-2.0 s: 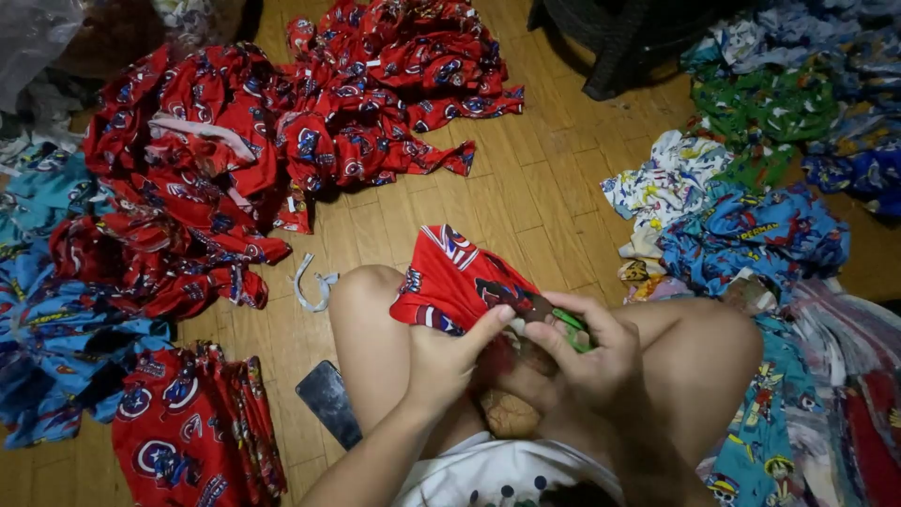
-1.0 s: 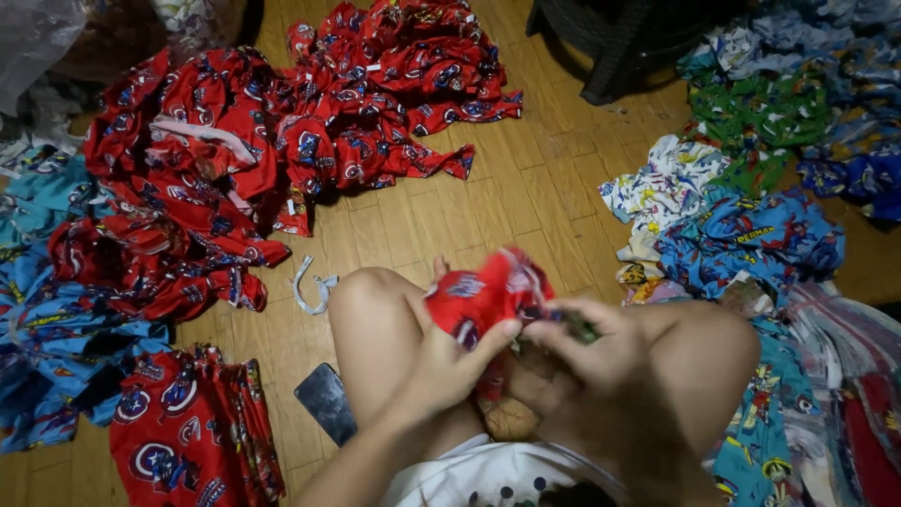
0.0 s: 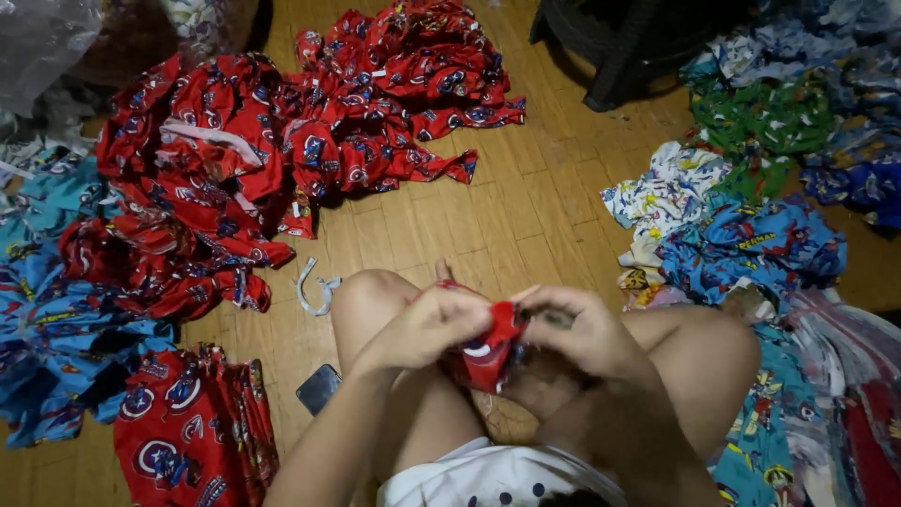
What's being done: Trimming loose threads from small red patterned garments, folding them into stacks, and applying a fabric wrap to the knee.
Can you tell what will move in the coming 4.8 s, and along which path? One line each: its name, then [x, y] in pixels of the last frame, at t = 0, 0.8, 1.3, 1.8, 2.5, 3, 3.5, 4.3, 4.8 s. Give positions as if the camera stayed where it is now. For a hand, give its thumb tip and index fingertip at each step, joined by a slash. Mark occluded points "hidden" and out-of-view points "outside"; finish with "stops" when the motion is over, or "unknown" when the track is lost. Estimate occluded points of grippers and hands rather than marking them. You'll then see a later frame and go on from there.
red patterned small shirt: [486, 342] [495, 331] [459, 288] [461, 284] [419, 348] [399, 336] [390, 327] [584, 61] [569, 227]
green-handled thread snips: [552, 317] [556, 298] [561, 309] [556, 312] [537, 232] [491, 352] [517, 297] [640, 223] [728, 170]
left hand: [487, 321]/[489, 338] [467, 312]/[453, 260] [507, 307]/[471, 272] [506, 303]/[498, 293] [361, 298]/[340, 272] [346, 404]/[339, 399] [276, 391]/[299, 364] [337, 157]/[333, 142] [469, 155]/[466, 149]
right hand: [515, 338]/[511, 312] [537, 284]/[548, 316] [526, 323]/[543, 281] [532, 318]/[539, 299] [518, 238]/[524, 232] [467, 376]/[471, 351] [500, 309]/[493, 297] [697, 193]/[683, 153] [689, 178]/[694, 164]

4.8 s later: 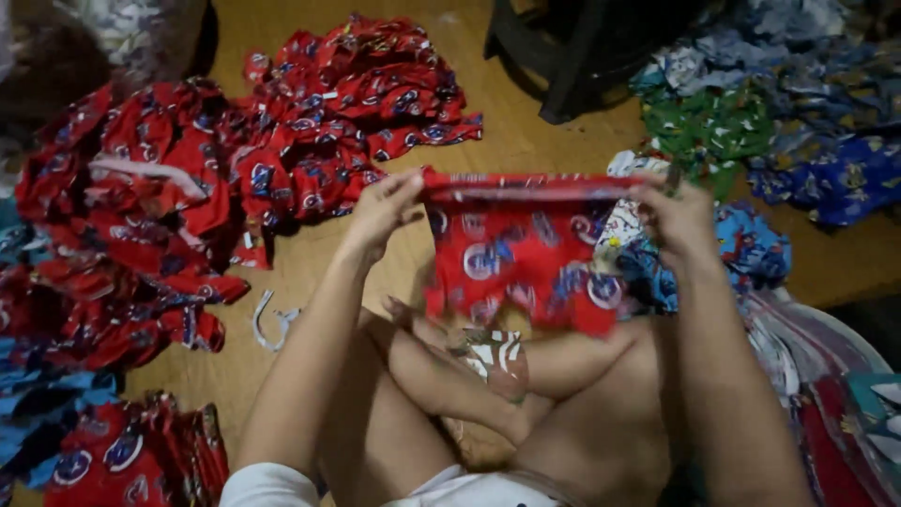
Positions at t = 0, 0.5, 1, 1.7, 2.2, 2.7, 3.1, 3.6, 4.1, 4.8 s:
red patterned small shirt: [524, 246] [495, 244] [493, 264] [496, 259] [494, 257] [498, 258] [494, 250] stops
green-handled thread snips: [672, 183] hidden hidden [513, 218] [519, 213] [515, 214] [506, 201] [508, 192] [504, 189] [516, 184]
left hand: [418, 181]/[417, 173] [426, 288]/[426, 283] [444, 235]/[433, 213] [473, 186]/[475, 183] [483, 179]/[485, 165] [489, 181]/[488, 182] [497, 182]/[500, 178] [477, 176]/[482, 170] [469, 147]/[467, 147] [456, 144]/[443, 95]
right hand: [636, 192]/[640, 178] [569, 288]/[577, 294] [552, 255]/[554, 250] [505, 228]/[513, 227] [500, 213]/[514, 212] [498, 214]/[513, 214] [492, 202]/[501, 201] [502, 193]/[509, 195] [497, 190]/[507, 192] [508, 187]/[521, 189]

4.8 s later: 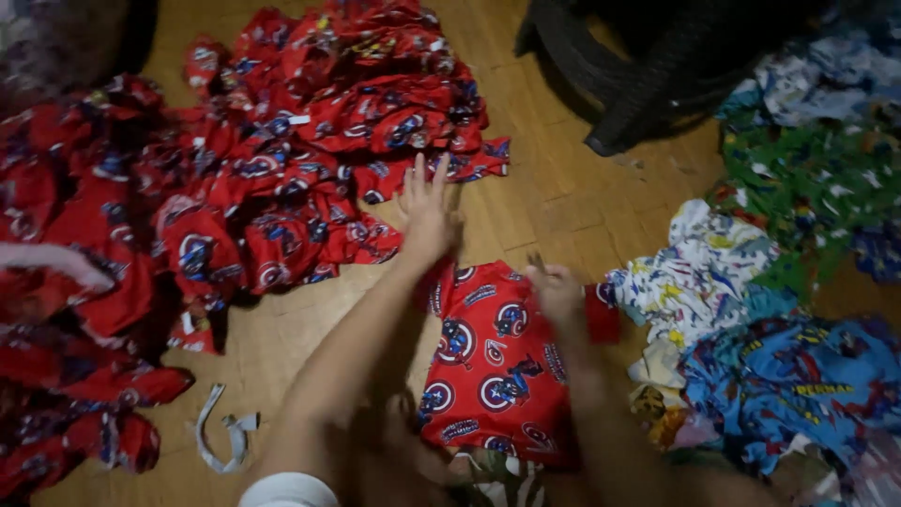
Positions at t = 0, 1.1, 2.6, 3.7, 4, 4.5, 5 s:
green-handled thread snips: [538, 265] hidden hidden outside outside outside outside
left hand: [461, 216]/[445, 153] outside outside unknown
right hand: [527, 270]/[543, 269] [552, 451]/[562, 434] outside outside outside outside outside

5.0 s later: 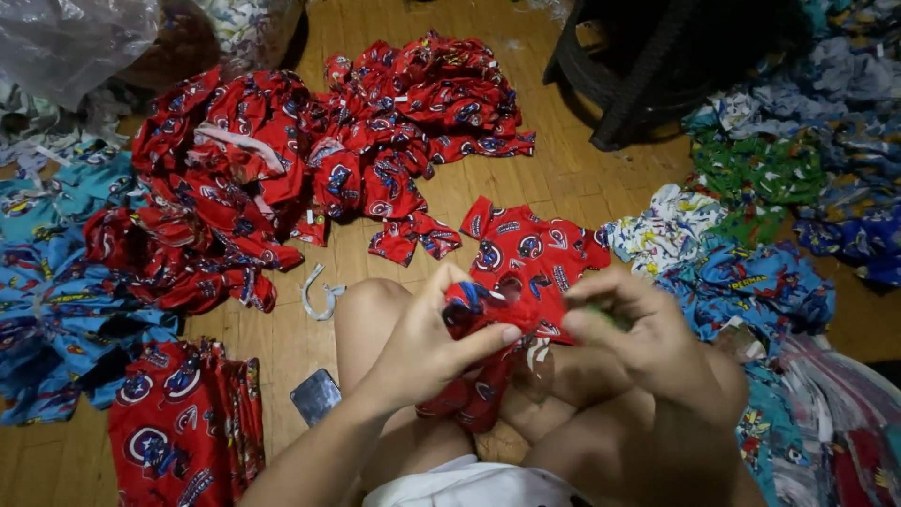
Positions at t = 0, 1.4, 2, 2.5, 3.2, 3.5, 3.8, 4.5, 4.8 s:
red patterned small shirt: [535, 258] [535, 258] [535, 258] [535, 258] [535, 258] [556, 242] [550, 242] [541, 216] [524, 225]
green-handled thread snips: [602, 315] [693, 196] outside [476, 339] [595, 268] hidden hidden hidden hidden
red patterned small shorts: [481, 345] [543, 242] [332, 386] [399, 356] [539, 264] [540, 251] [540, 251] hidden hidden
left hand: [523, 335]/[487, 305] [485, 165]/[511, 144] [216, 373]/[217, 371] [367, 305]/[349, 281] [519, 224]/[512, 208] [481, 268]/[475, 255] [485, 269]/[473, 270] [481, 228]/[463, 226] [507, 244]/[494, 233]
right hand: [570, 326]/[567, 295] [649, 209]/[680, 210] outside [444, 350]/[461, 316] [572, 263]/[581, 266] [585, 318]/[589, 320] [584, 311]/[588, 319] [591, 260]/[607, 280] [561, 267]/[567, 271]

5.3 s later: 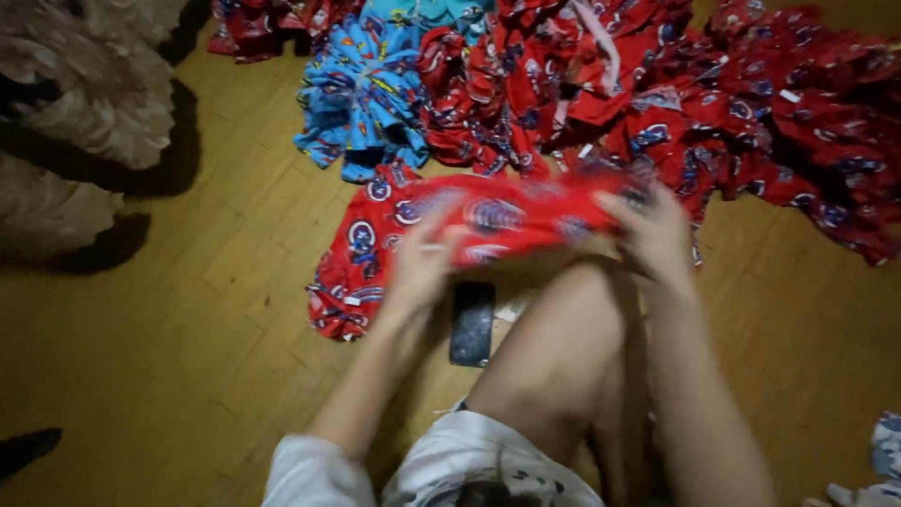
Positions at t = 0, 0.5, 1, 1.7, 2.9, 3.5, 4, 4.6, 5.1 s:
red patterned small shirt: [521, 215] [348, 233] [346, 232] [358, 229] [432, 205] stops
green-handled thread snips: hidden hidden hidden [803, 439] [805, 453] [803, 466] [811, 461] [827, 460] [832, 463]
red patterned small shorts: [654, 235] [654, 235] [654, 235] [654, 235] [654, 235] [676, 226] [710, 231] [616, 340] [616, 340]
left hand: [465, 233]/[458, 201] [340, 308]/[309, 290] [330, 309]/[336, 299] [352, 297]/[346, 291] [434, 233]/[424, 198] [726, 183]/[733, 178] [837, 165]/[821, 173] [580, 192]/[572, 191] [770, 188]/[793, 157]
right hand: [606, 203]/[616, 181] [508, 214]/[515, 194] [774, 389]/[768, 392] [781, 428]/[779, 421] [784, 439]/[788, 445] [787, 451]/[798, 457] [796, 447]/[804, 451] [813, 443]/[822, 452] [816, 448]/[813, 454]

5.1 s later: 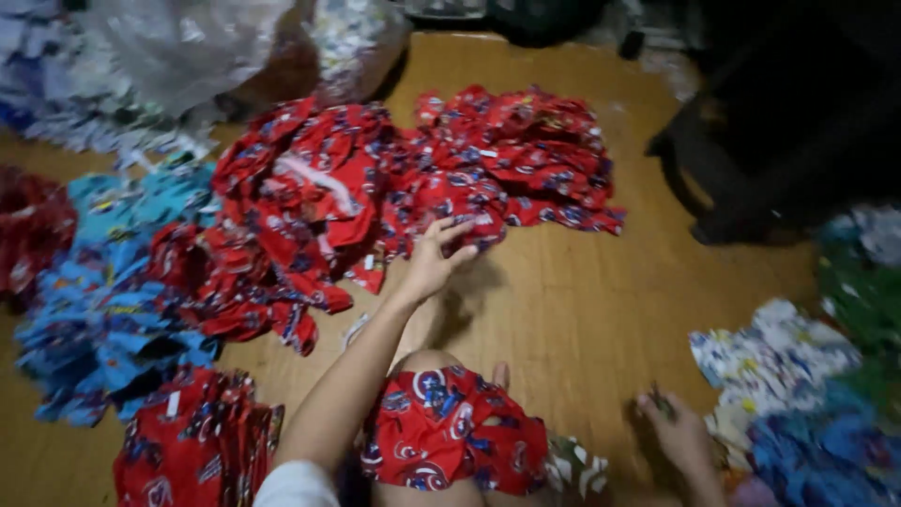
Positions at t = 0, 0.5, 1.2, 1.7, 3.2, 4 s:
green-handled thread snips: [662, 404] [739, 478] outside outside outside outside
red patterned small shirt: [462, 208] [611, 475] outside outside outside outside
left hand: [471, 252]/[470, 225] [568, 456]/[571, 435] outside outside outside outside/[631, 479]
right hand: [645, 402]/[651, 404] [693, 465]/[702, 441] outside outside outside outside

